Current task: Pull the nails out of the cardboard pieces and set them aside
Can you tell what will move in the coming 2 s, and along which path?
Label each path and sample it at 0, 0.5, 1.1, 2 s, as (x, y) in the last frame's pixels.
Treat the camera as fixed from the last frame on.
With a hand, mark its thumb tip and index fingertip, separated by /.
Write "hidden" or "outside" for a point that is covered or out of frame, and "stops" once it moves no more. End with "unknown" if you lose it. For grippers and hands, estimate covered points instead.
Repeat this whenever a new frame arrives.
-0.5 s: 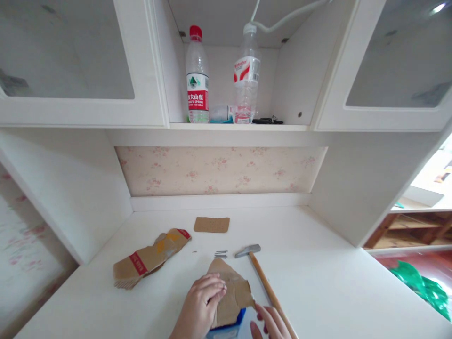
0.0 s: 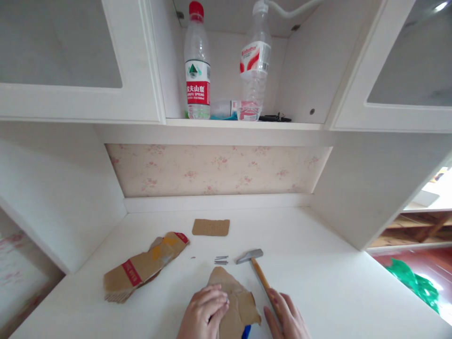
left hand: (228, 305)/(230, 304) (226, 300)/(228, 305) (233, 296)/(236, 304) (233, 298)/(237, 306)

